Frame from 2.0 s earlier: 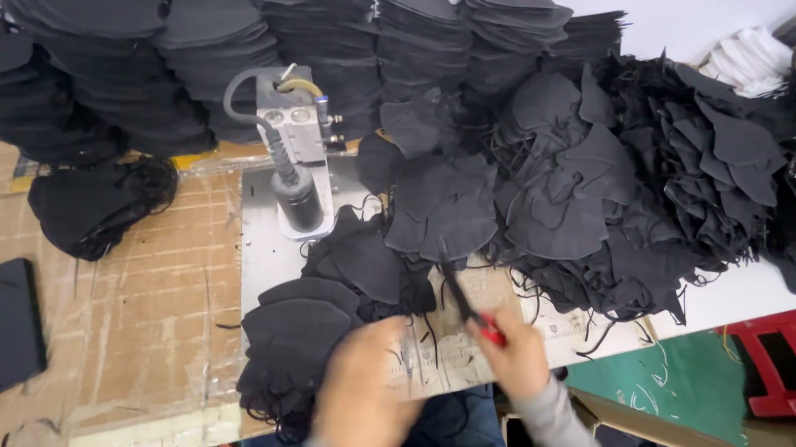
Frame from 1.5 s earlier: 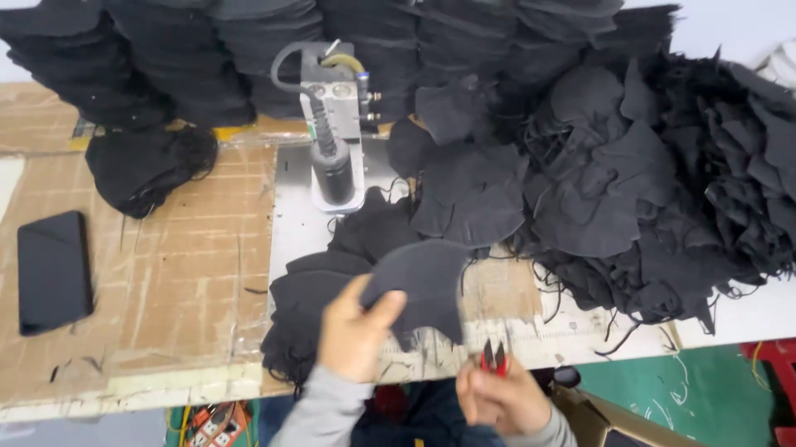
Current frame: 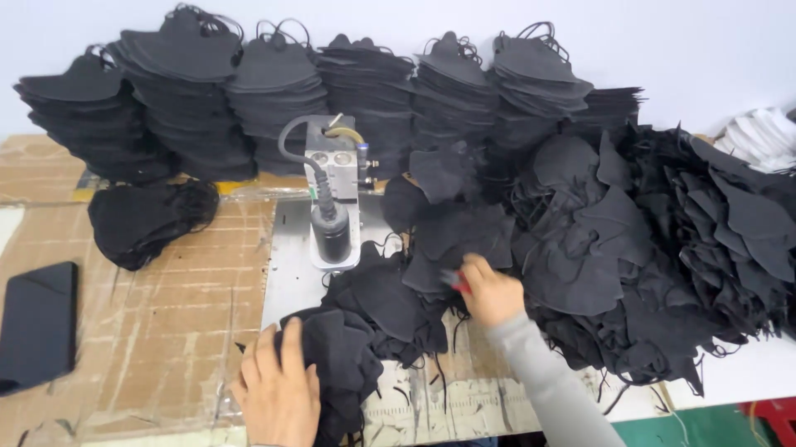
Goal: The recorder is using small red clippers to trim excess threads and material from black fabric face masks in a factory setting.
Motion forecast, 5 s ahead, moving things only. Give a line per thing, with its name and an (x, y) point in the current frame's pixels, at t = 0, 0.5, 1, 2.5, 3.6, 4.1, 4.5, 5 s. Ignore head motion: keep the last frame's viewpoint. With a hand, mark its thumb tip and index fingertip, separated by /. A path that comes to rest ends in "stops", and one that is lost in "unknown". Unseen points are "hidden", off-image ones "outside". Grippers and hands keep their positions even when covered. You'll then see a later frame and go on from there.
red thread clippers: (456, 282) (440, 247) (532, 327) (489, 405) (529, 408) (524, 408) (523, 409) (486, 351)
black face mask: (463, 236) (465, 231) (425, 313) (457, 396) outside outside (463, 441) (342, 351)
left hand: (317, 366)/(293, 316) (373, 385)/(368, 364) (407, 320)/(415, 311) outside/(441, 437) (397, 420)/(398, 413) (378, 404)/(379, 403) (404, 425)/(390, 390) (311, 342)/(331, 316)
right hand: (464, 286)/(466, 271) (449, 248)/(447, 235) (516, 311)/(493, 302) (473, 416)/(476, 413) (508, 423)/(514, 419) (496, 419)/(503, 416) (499, 418)/(507, 418) (470, 350)/(464, 351)

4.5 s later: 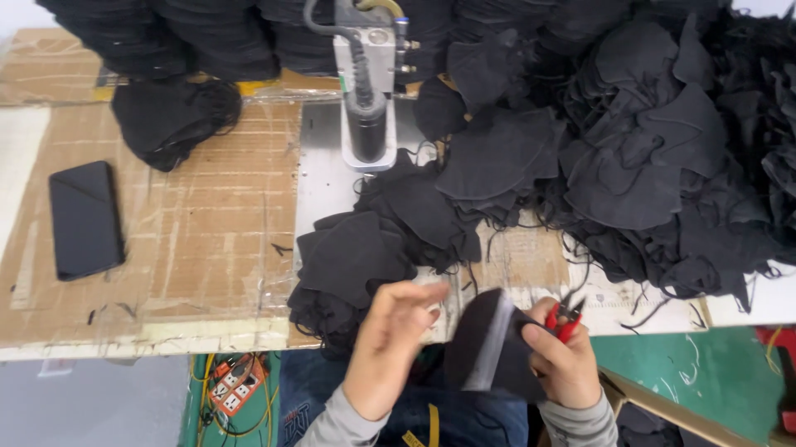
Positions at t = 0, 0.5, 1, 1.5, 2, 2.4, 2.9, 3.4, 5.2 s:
red thread clippers: (563, 322) (529, 264) (517, 264) (529, 249) stops
stack of black masks: (351, 271) (351, 271) (359, 282) (364, 296) (302, 273) (321, 261) (279, 246) (318, 256) (6, 74)
black face mask: (491, 348) (374, 259) (377, 271) hidden hidden hidden hidden hidden hidden
left hand: (441, 328)/(427, 295) (343, 248)/(364, 224) (361, 296)/(346, 240) (377, 306)/(361, 274) (365, 323)/(319, 225) (361, 295)/(331, 213) (367, 276)/(321, 198) (363, 295)/(320, 213) (173, 140)/(141, 129)
right hand: (531, 329)/(540, 330) (508, 264)/(501, 264) (512, 270)/(523, 253) (441, 310)/(452, 261) (385, 306)/(375, 229) (402, 294)/(381, 233) (361, 275)/(358, 194) (421, 211)/(415, 190) (553, 265)/(553, 252)

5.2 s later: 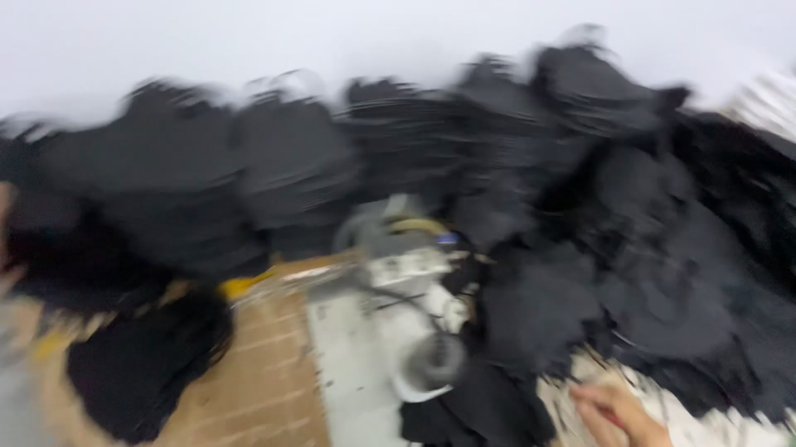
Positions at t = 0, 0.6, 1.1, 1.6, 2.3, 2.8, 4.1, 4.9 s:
black face mask: hidden (543, 311) (492, 397) outside outside hidden hidden hidden
black face mask: hidden hidden (544, 391) (524, 410) outside outside outside outside
black face mask: hidden hidden hidden hidden hidden (517, 291) (483, 414) (416, 411)
left hand: (201, 287)/(171, 273) outside/(367, 429) (463, 387)/(470, 375) outside/(377, 430) outside/(501, 446) outside/(354, 401) (465, 408)/(463, 405) (374, 403)/(376, 389)
right hand: (590, 439)/(587, 423) (545, 362)/(541, 345) (593, 396)/(582, 382) outside outside (505, 328)/(513, 312) outside outside

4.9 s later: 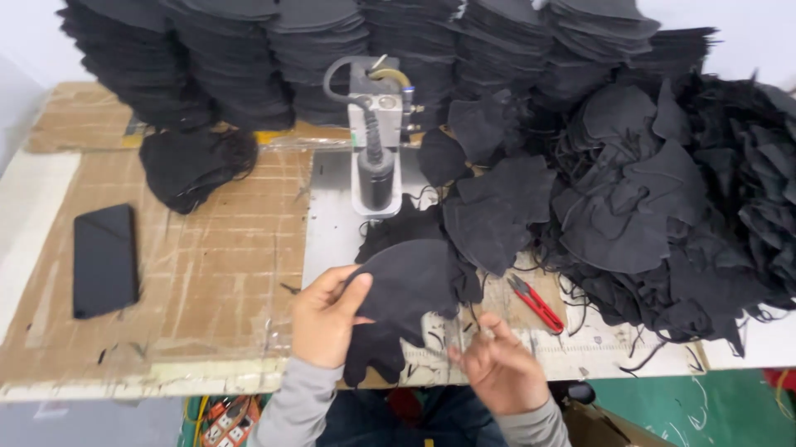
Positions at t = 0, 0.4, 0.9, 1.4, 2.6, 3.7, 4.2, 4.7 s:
black face mask: (404, 288) (260, 275) (249, 284) stops
black face mask: hidden (494, 217) (508, 229) (500, 289) (493, 306) (490, 296) (488, 282) (390, 300)
left hand: (364, 279)/(366, 269) (225, 279)/(221, 277) (238, 287)/(211, 270) (476, 276)/(476, 250) (471, 280)/(476, 256) (468, 283)/(463, 280) (463, 271)/(460, 267) (357, 303)/(336, 292)
right hand: (498, 348)/(485, 321) (504, 274)/(505, 252) (502, 241)/(508, 222) (540, 262)/(520, 265) (535, 305)/(533, 267) (556, 320)/(523, 327) (556, 351)/(534, 353) outside

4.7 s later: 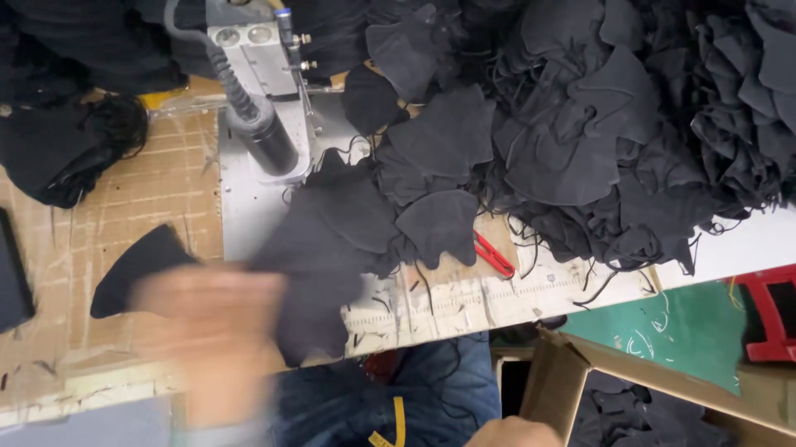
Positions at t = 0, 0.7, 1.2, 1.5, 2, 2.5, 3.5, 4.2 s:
black face mask: (439, 226) (454, 235) (463, 283) (471, 283) (488, 282) hidden hidden hidden
black face mask: hidden hidden hidden hidden hidden (454, 135) (387, 289) (294, 325)
black face mask: hidden hidden hidden hidden hidden hidden (448, 139) (410, 277)
left hand: (271, 289)/(244, 280) (440, 242)/(430, 193) (439, 275)/(434, 267) (448, 281)/(452, 272) (456, 347)/(458, 342) (404, 417)/(409, 415) (372, 277)/(377, 260) (430, 303)/(405, 249)
right hand: outside/(424, 444) (627, 438)/(636, 426) (526, 280)/(510, 260) (515, 271)/(509, 252) (533, 272)/(526, 253) unknown

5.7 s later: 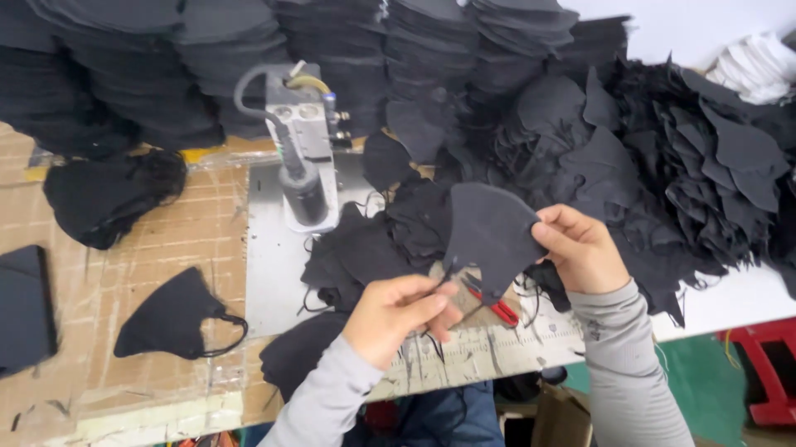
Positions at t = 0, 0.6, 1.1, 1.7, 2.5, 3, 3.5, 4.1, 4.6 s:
black face mask: (491, 236) (635, 368) hidden hidden hidden hidden hidden hidden hidden
black face mask: hidden (453, 223) (455, 222) (476, 264) hidden hidden hidden hidden hidden
black face mask: hidden hidden hidden hidden (430, 218) (432, 226) (441, 273) (434, 245) (405, 342)
left hand: (440, 300)/(449, 294) (410, 278)/(409, 257) (462, 277)/(454, 219) (448, 239)/(449, 241) (432, 263)/(429, 229) (428, 282)/(427, 267) (433, 284)/(439, 260) (422, 263)/(422, 263) (388, 366)/(395, 351)
right hand: (539, 230)/(534, 224) (671, 363)/(668, 355) (656, 428)/(662, 412) (504, 259)/(502, 240) unknown

